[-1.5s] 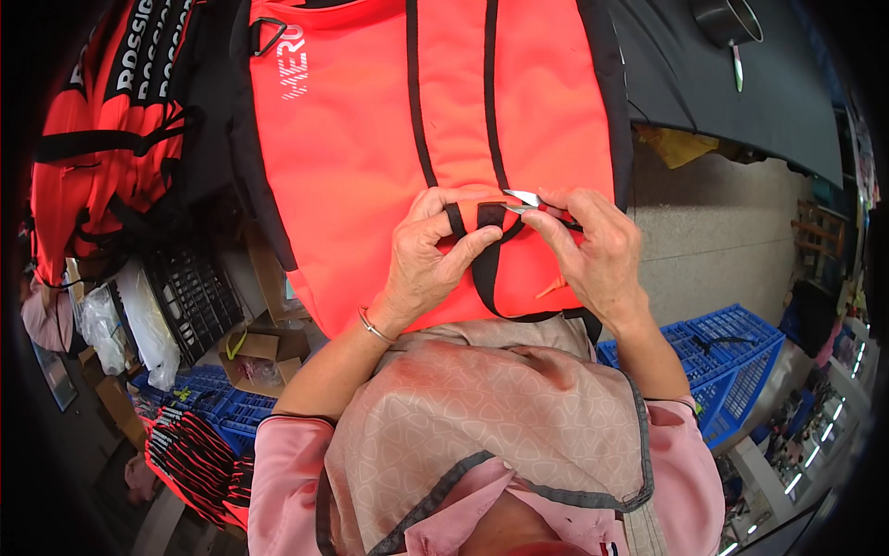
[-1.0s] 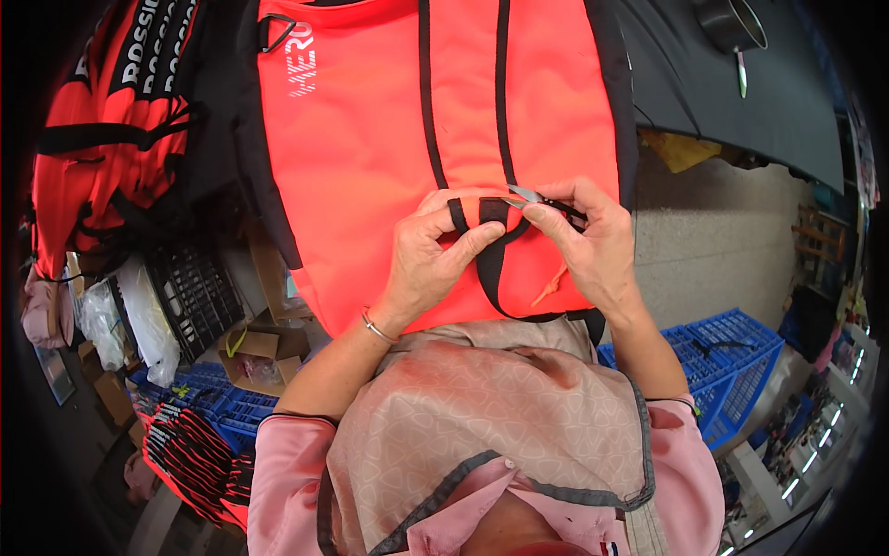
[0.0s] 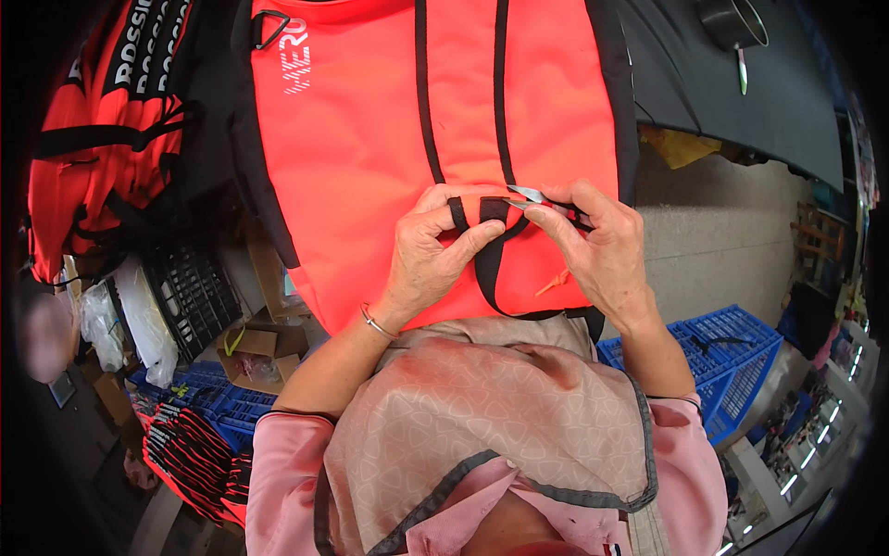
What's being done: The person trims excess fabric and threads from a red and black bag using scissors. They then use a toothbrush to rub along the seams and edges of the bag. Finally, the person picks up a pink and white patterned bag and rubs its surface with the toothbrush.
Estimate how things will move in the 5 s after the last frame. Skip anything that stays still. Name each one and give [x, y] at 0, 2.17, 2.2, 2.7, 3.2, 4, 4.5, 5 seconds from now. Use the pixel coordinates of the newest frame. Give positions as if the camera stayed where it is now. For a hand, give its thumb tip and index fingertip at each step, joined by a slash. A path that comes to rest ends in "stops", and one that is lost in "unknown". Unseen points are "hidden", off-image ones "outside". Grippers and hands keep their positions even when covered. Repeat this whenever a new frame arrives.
black thread snips with orange cord: [547, 204] [538, 195] [540, 197] [562, 267] [620, 144] [607, 244] [531, 230] [661, 160]
left hand: [494, 229]/[501, 210] [497, 222]/[502, 208] [497, 222]/[502, 208] [472, 194]/[494, 199] [480, 204]/[484, 224] [500, 237]/[513, 221] [491, 240]/[472, 248] [495, 233]/[493, 223]
right hand: [530, 213]/[551, 198] [526, 203]/[549, 193] [527, 202]/[550, 193] [516, 280]/[533, 248] [580, 165]/[568, 164] [567, 270]/[561, 254] [540, 224]/[534, 208] [617, 163]/[611, 171]

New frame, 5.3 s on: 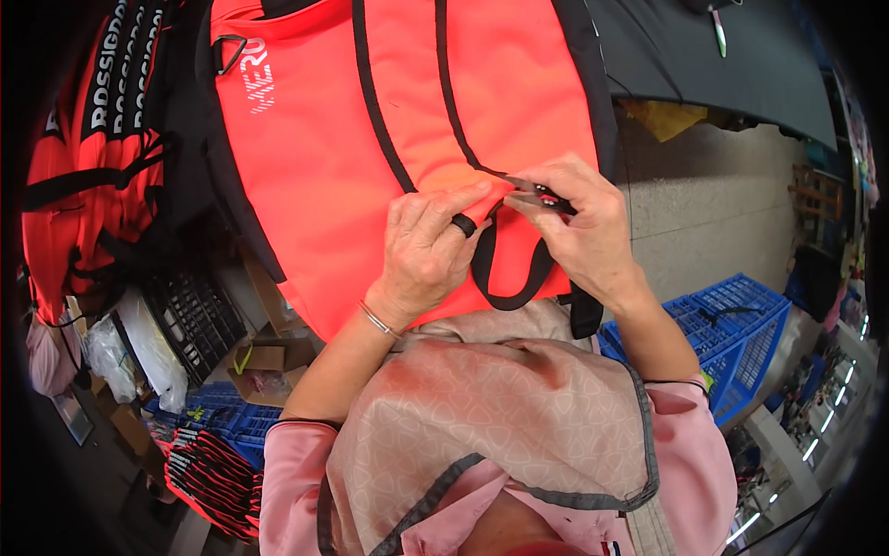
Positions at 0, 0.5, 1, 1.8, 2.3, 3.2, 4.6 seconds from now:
black thread snips with orange cord: [539, 196] [534, 172] [599, 184] [540, 199] [562, 187] [566, 164] [553, 255]
left hand: [473, 226]/[468, 224] [475, 221]/[477, 209] [475, 217]/[462, 222] [469, 221]/[470, 218] [473, 216]/[472, 218] [480, 216]/[484, 198] [478, 224]/[466, 206]
right hand: [521, 201]/[520, 181] [510, 180]/[514, 181] [559, 179]/[571, 170] [531, 209]/[556, 204] [545, 192]/[562, 187] [538, 173]/[553, 161] [510, 254]/[527, 202]

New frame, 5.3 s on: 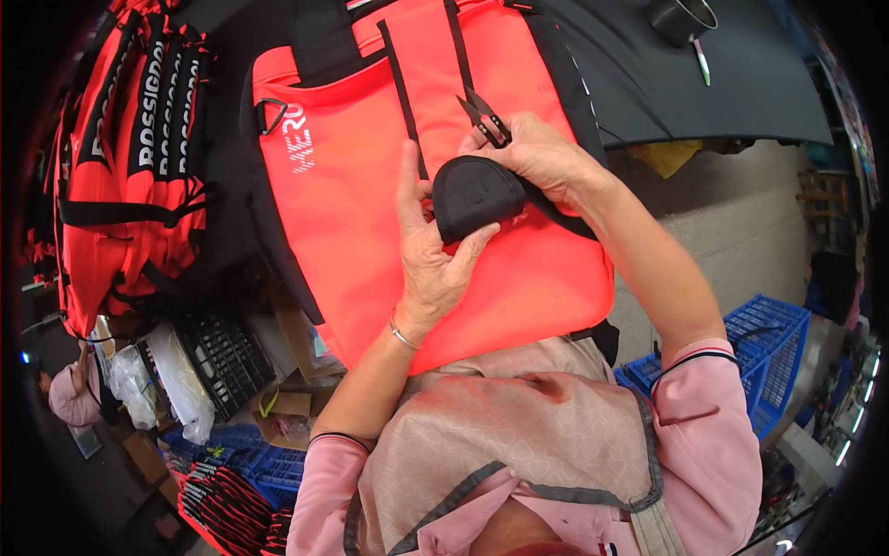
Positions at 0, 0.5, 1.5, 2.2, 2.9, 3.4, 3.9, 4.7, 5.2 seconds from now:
red and black backpack: [435, 181] [429, 172] [428, 169] [452, 214] [446, 170] [433, 160] [424, 151] [408, 152] [410, 154]
black thread snips with orange cord: [486, 120] [570, 151] [471, 52] [497, 53] [526, 56] [452, 31] [461, 32] outside [444, 81]
left hand: [497, 228]/[492, 198] [492, 230]/[488, 204] [443, 164]/[453, 162] [462, 140]/[441, 76] [571, 345]/[598, 300] [425, 97]/[433, 68] [343, 111]/[330, 107] [330, 89]/[322, 88] outside
right hand: [462, 156]/[469, 154] [536, 170]/[544, 148] [454, 65]/[487, 80] [450, 66]/[472, 73] [494, 60]/[498, 63] [427, 33]/[442, 50] [432, 36]/[447, 54] outside [402, 75]/[409, 69]

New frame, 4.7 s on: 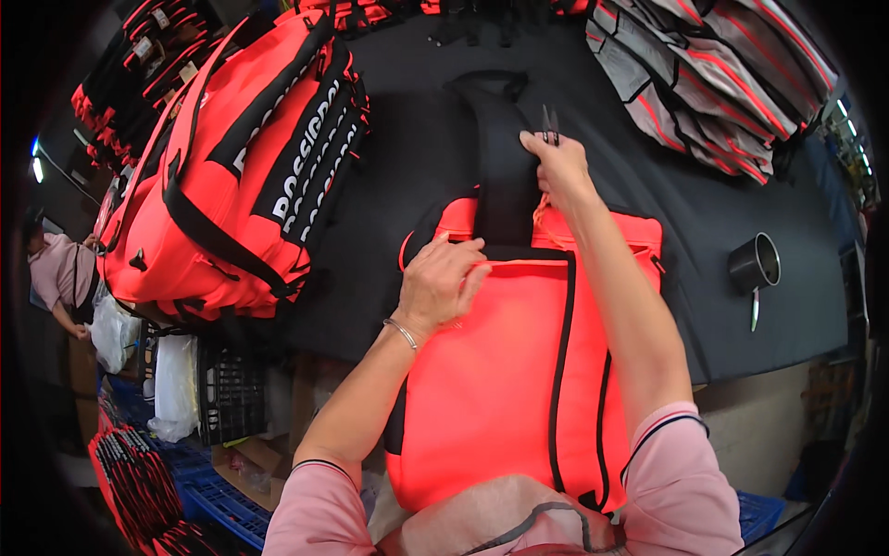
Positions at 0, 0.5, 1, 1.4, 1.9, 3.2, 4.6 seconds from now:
red and black backpack: [521, 347] [548, 379] [561, 397] [545, 383] [545, 380] [535, 409] [533, 397]
black thread snips with orange cord: [550, 129] [593, 331] [615, 358] [607, 394] [595, 434] [573, 465] [549, 436]
left hand: [483, 262]/[473, 253] [515, 151]/[522, 146] [564, 427]/[570, 400] [547, 431]/[550, 416] [552, 436]/[559, 424] [504, 477]/[490, 479] [529, 500]/[518, 480]
right hand: [523, 137]/[536, 151] [571, 315]/[572, 307] [588, 365]/[578, 371] [612, 418]/[602, 408] [586, 441]/[598, 432] [559, 479]/[545, 445] [528, 456]/[537, 434]

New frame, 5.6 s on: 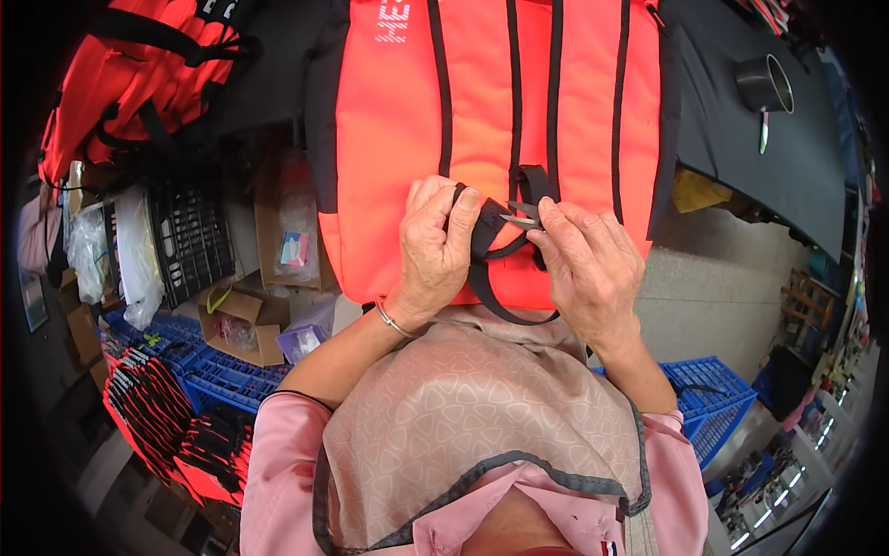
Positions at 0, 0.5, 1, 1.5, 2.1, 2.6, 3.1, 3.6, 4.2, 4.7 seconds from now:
black thread snips with orange cord: [535, 218] [533, 215] [531, 211] [577, 194] [534, 213] [534, 213] [526, 216] [522, 202] [554, 238] [547, 329]
left hand: [477, 193]/[468, 208] [474, 192]/[469, 207] [475, 191]/[469, 207] [470, 193]/[468, 210] [482, 196]/[472, 214] [484, 195]/[474, 215] [481, 188]/[466, 221] [485, 196]/[484, 210] [502, 212]/[489, 236] [475, 232]/[512, 217]
right hand: [533, 237]/[547, 201] [527, 223]/[528, 203] [525, 222]/[527, 201] [577, 197]/[569, 179] [535, 226]/[543, 202] [535, 225]/[543, 203] [525, 225]/[532, 206] [504, 210]/[511, 204] [557, 250]/[574, 230] [516, 349]/[542, 320]

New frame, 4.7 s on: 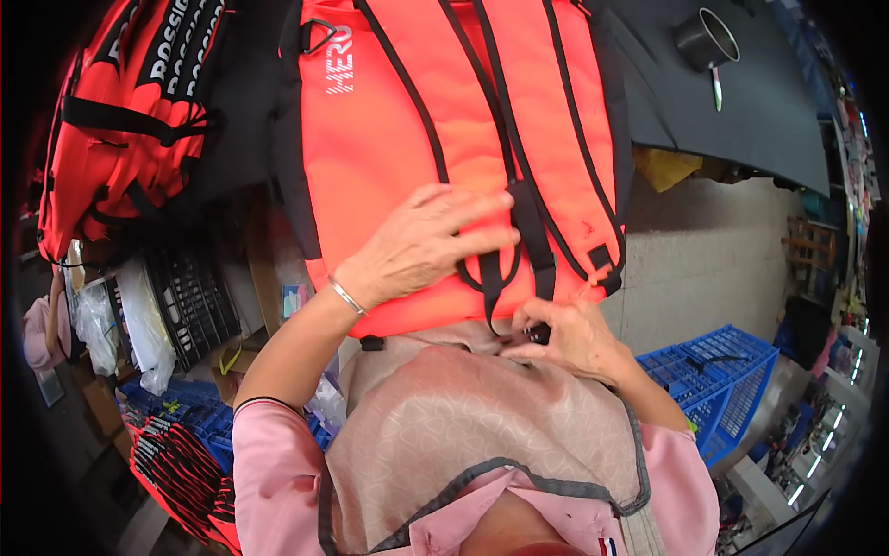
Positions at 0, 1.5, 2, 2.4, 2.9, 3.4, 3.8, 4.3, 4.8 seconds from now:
red and black backpack: [456, 146] [453, 131] [457, 135] [458, 127] [451, 138] [455, 129] stops
black thread snips with orange cord: [535, 334] [544, 177] [565, 183] [497, 124] [557, 98] [554, 93] [626, 19] stops
white and green toothbrush: [717, 88] [717, 88] [717, 88] [717, 88] [717, 88] [717, 88] [717, 88] [716, 85] [755, 45]
left hand: [450, 255]/[479, 234] [489, 209]/[486, 187] [481, 281]/[466, 253] [459, 173]/[418, 89] [346, 226]/[345, 148] [462, 55]/outside [450, 89]/[441, 32] [451, 84]/[438, 28] [450, 82]/[436, 28]
right hand: [508, 358]/[528, 326] [524, 177]/[539, 143] [544, 183]/[547, 173] [468, 124]/[481, 108] [540, 90]/[543, 44] [557, 72]/[564, 42] [646, 37]/[656, 29] [715, 90]/[721, 90] [772, 71]/[771, 67]

